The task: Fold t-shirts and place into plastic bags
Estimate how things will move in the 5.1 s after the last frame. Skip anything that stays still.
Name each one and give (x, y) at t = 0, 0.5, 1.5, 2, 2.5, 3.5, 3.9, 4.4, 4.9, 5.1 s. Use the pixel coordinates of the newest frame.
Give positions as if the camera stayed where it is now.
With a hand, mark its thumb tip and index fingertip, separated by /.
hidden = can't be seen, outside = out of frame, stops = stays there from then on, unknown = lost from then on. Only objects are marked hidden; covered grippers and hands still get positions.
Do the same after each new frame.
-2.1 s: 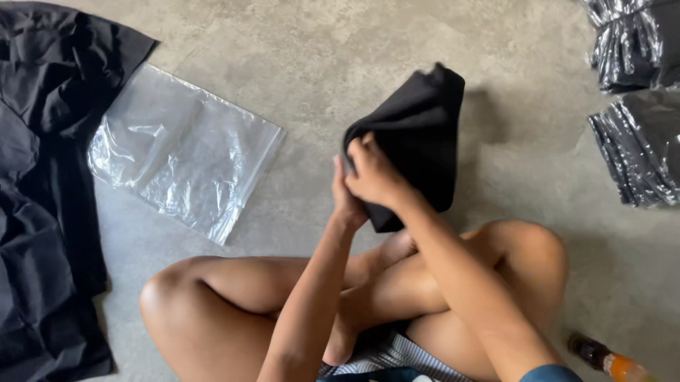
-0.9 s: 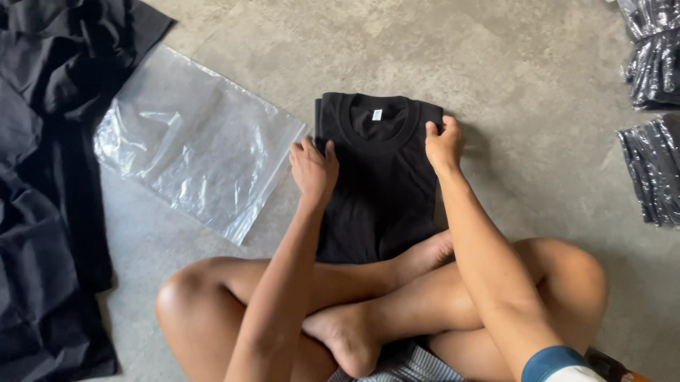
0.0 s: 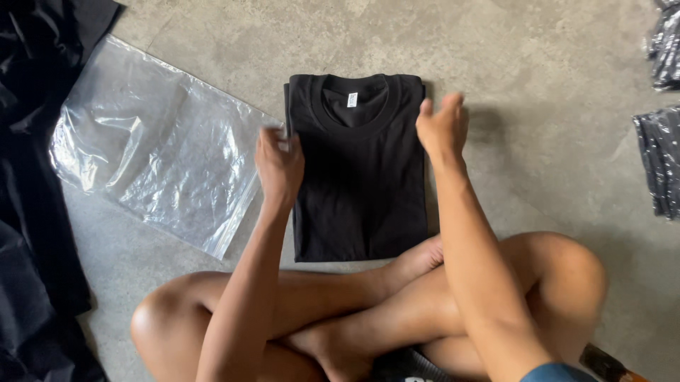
folded black t-shirt: (357, 168) (351, 161) (346, 170) (331, 184) (308, 247) (312, 192) (350, 159) (351, 166) stops
clear plastic zip bag: (165, 146) (165, 146) (165, 146) (176, 146) (183, 154) (325, 162) (353, 155) (353, 160) stops
left hand: (298, 144)/(282, 141) (317, 210)/(297, 204) (278, 210)/(260, 192) (256, 189)/(251, 192) (241, 180)/(240, 182) (327, 231)/(291, 192) (325, 236)/(293, 223) (355, 250)/(358, 230) (354, 231)/(355, 217) (342, 229)/(333, 210)
right hand: (423, 108)/(449, 103) (386, 150)/(416, 141) (339, 171)/(346, 121) (332, 184)/(332, 133) (308, 246)/(273, 221) (316, 181)/(328, 132) (363, 143)/(379, 110) (376, 151)/(402, 127) (394, 168)/(393, 140) (390, 166)/(399, 141)

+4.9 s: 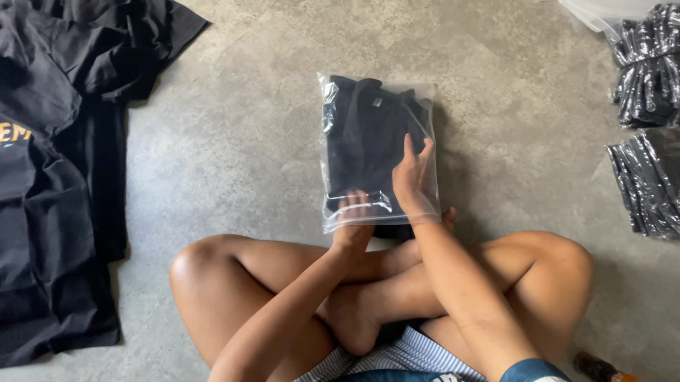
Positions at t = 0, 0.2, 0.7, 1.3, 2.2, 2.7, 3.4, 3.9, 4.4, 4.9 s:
folded black t-shirt: (376, 156) (377, 156) (378, 147) (369, 138) (368, 131) (373, 127) (380, 125) (376, 121) stops
clear plastic zip bag: (378, 153) (379, 154) (378, 140) (368, 124) (370, 121) (376, 122) (380, 128) (378, 124) stops
left hand: (372, 215)/(373, 203) (361, 215)/(354, 197) (383, 153)/(379, 110) (414, 130)/(410, 103) (423, 115)/(423, 86) (382, 174)/(381, 142) (375, 200)/(356, 164) (411, 198)/(408, 166) (365, 201)/(345, 169) (339, 198)/(322, 202)
right hand: (409, 166)/(411, 142) (406, 165)/(415, 144) (389, 173)/(400, 150) (382, 223)/(357, 199) (382, 188)/(367, 173) (400, 205)/(392, 162) (420, 219)/(428, 184) (427, 203)/(434, 184) (427, 194)/(434, 184) (430, 187)/(440, 179)

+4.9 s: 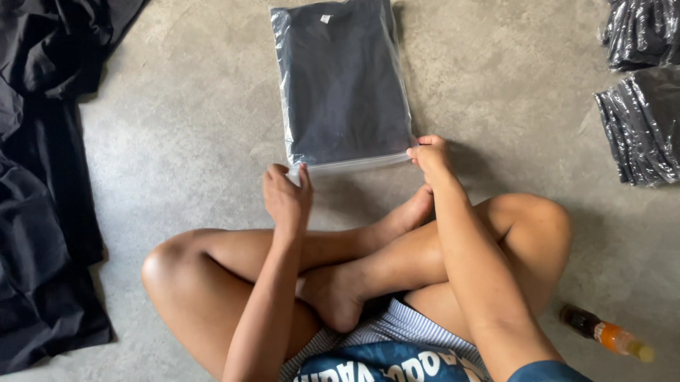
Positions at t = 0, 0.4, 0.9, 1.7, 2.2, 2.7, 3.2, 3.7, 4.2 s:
folded black t-shirt: (343, 83) (345, 83) (335, 78) (340, 86) (341, 88) (342, 90) (355, 102) (354, 99) (565, 52)
clear plastic zip bag: (343, 86) (345, 86) (336, 81) (340, 89) (341, 91) (342, 93) (357, 106) (357, 101) (568, 57)
left hand: (311, 174)/(294, 180) (306, 173)/(297, 180) (302, 176)/(296, 183) (299, 178)/(287, 182) (302, 180)/(288, 186) (315, 160)/(305, 161) (291, 98)/(261, 80) (274, 86)/(265, 83) outside
right hand: (407, 153)/(418, 143) (354, 177)/(341, 167) (329, 184)/(319, 176) (368, 178)/(364, 172) (415, 154)/(419, 153) (410, 136)/(414, 133) (436, 128)/(440, 130) (433, 115)/(429, 125) outside

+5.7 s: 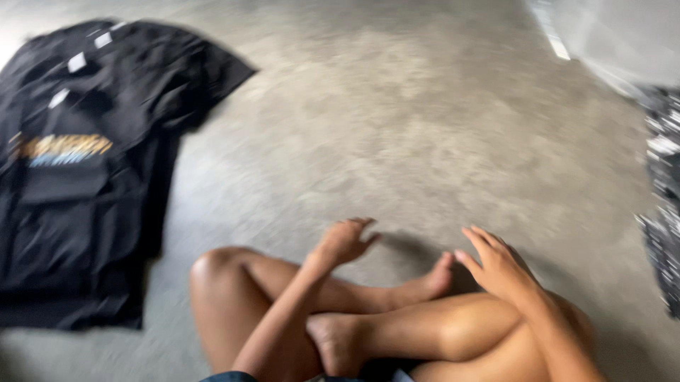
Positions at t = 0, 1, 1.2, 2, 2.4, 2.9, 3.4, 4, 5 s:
black t-shirt with colorful print: (64, 202) (26, 204) (21, 206) (247, 287) (269, 338) (294, 334) (320, 276) (352, 157) (382, 164)
left hand: (377, 241)/(373, 229) (115, 273)/(114, 266) (80, 283)/(85, 277) (166, 356)/(180, 347) outside (108, 377)/(140, 353) (179, 205)/(200, 200) (318, 211)/(298, 190) (246, 216)/(248, 196)
right hand: (466, 265)/(468, 239) (479, 283)/(486, 266) (471, 276)/(477, 258) (367, 242)/(356, 234) (354, 370)/(346, 314) (534, 289)/(523, 266) unknown

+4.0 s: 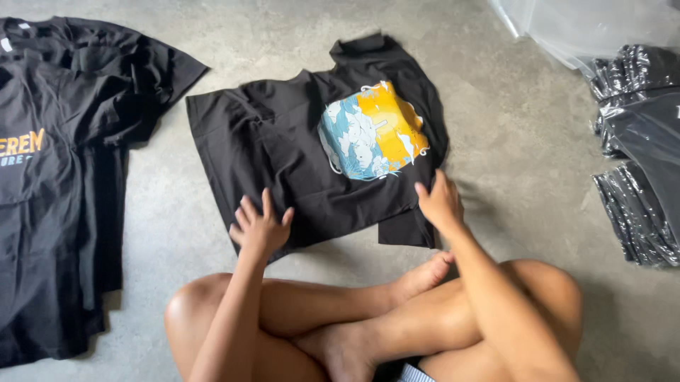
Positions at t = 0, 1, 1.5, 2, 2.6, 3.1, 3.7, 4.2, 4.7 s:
black t-shirt with colorful print: (319, 154) (356, 159) (324, 37) (351, 85) (338, 138) (343, 167) (328, 145) (334, 148) (343, 149)
left hand: (291, 216)/(265, 197) (214, 238)/(211, 216) (160, 46)/(163, 43) (195, 153)/(197, 160) (237, 235)/(237, 232) (228, 257)/(229, 257) (212, 214)/(209, 221) (226, 222)/(209, 223) (220, 220)/(212, 223)
right hand: (418, 190)/(438, 176) (610, 194)/(602, 193) unknown

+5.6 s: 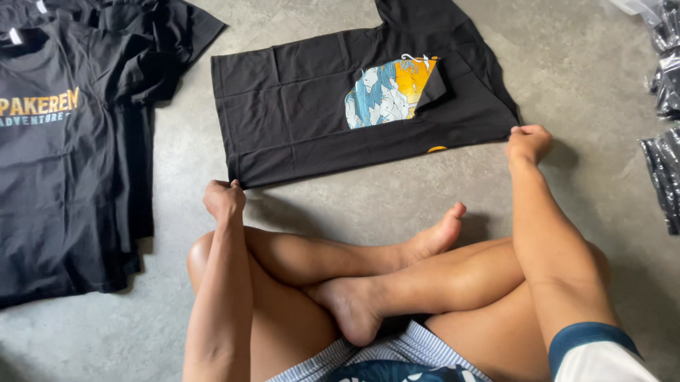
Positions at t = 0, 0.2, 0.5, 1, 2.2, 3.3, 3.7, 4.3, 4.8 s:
black t-shirt with colorful print: (361, 101) (361, 104) (361, 104) (361, 104) (363, 129) (368, 129) (373, 132) stops
left hand: (236, 184)/(230, 190) (249, 177)/(233, 169) (299, 177)/(284, 154) (276, 172)/(253, 159) (447, 147)/(449, 163) (440, 179)/(427, 168) (443, 192)/(439, 162) (355, 173)/(347, 145) (271, 177)/(244, 160)
right hand: (514, 127)/(520, 126) (475, 132)/(500, 115) (345, 192)/(341, 161) (485, 137)/(496, 117) (452, 146)/(452, 145) (511, 177)/(497, 176) (471, 179)/(494, 159) (448, 170)/(464, 146) (460, 168)/(480, 140)

